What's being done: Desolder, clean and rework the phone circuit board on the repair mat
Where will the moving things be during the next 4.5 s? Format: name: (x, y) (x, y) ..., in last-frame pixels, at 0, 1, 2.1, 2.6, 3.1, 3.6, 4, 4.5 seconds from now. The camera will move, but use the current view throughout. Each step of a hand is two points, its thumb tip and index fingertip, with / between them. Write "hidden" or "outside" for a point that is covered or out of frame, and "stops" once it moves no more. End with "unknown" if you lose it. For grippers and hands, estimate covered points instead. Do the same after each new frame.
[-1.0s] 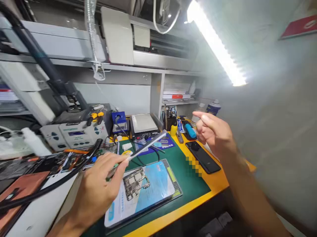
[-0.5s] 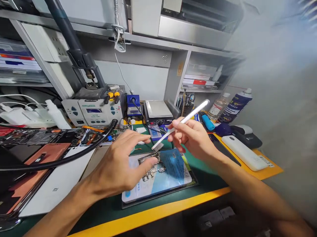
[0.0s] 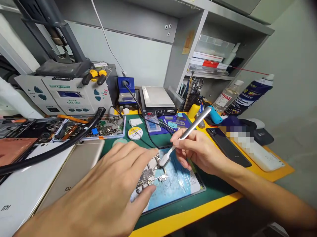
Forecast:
silver-handled cleaning toothbrush: (187, 134) (192, 136) (197, 139) (194, 140) (213, 123) (177, 113) (170, 121) (168, 120)
left hand: (146, 179)/(159, 157) (148, 178)/(159, 157) (146, 179)/(154, 156) (147, 178)/(160, 156) (146, 177)/(161, 157) (146, 176)/(158, 156) (146, 177)/(156, 154) (143, 172)/(152, 153)
right hand: (171, 147)/(176, 145) (180, 148)/(181, 148) (181, 148)/(182, 148) (180, 148)/(182, 150) (190, 126)/(191, 130) (168, 111)/(166, 118) (179, 113)/(181, 113) (180, 126)/(181, 124)

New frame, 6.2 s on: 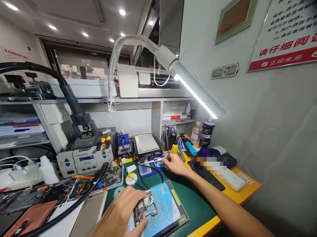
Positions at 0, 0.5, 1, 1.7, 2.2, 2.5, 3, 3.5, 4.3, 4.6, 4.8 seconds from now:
metal tweezers: (167, 155) (165, 158) (166, 157) (147, 168) (144, 171) (141, 173) (140, 173) (138, 179) (139, 177) (138, 179) (137, 179)
left hand: (140, 218)/(147, 198) (141, 222)/(147, 195) (144, 210)/(142, 189) (147, 181)/(143, 175) (145, 184)/(142, 179) (144, 184)/(141, 180) (144, 184)/(142, 181) (142, 185)/(140, 181) (144, 189)/(140, 186) (144, 189)/(140, 188) (141, 189)/(138, 185)
right hand: (159, 161)/(161, 161) (157, 165)/(159, 163) (157, 162)/(158, 161) (141, 188)/(147, 188) (136, 186)/(141, 186) (135, 184)/(136, 183) (135, 185)/(133, 187) (140, 178)/(136, 174) (138, 186)/(136, 188) (137, 187)/(136, 190) (138, 187)/(137, 190)

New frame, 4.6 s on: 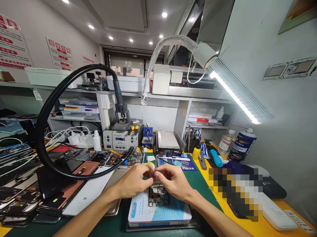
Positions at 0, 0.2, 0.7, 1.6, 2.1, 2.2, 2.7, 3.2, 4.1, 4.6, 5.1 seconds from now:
metal tweezers: (156, 168) (155, 167) (155, 169) (156, 172) (155, 175) (156, 174) (155, 176) (155, 175) (155, 169) (156, 169) (157, 167)
gold-handled craft knife: hidden hidden hidden hidden (189, 137) (190, 133) (201, 132) (184, 150) (168, 163) stops
left hand: (159, 178)/(156, 176) (157, 176)/(155, 172) (160, 164)/(158, 163) (161, 166)/(157, 170) (162, 166)/(158, 169) stops
right hand: (155, 173)/(153, 176) (155, 173)/(153, 177) (154, 177)/(156, 182) (189, 131)/(192, 130) (188, 127)/(192, 126) (190, 123)/(194, 122) (200, 121)/(203, 124) (178, 154)/(181, 154) (158, 163)/(163, 170) (156, 165)/(161, 172) (156, 166)/(160, 172)

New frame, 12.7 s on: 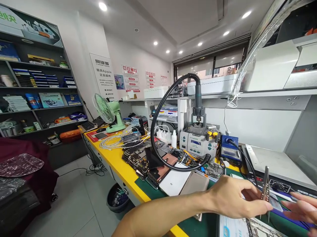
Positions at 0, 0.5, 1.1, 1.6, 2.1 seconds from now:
metal tweezers: (266, 191) (259, 188) (238, 178) (251, 197) (253, 201)
left hand: (284, 215)/(266, 208) (273, 198)/(257, 197) (257, 190)/(249, 185) (265, 212)/(251, 208) (270, 217)/(250, 213)

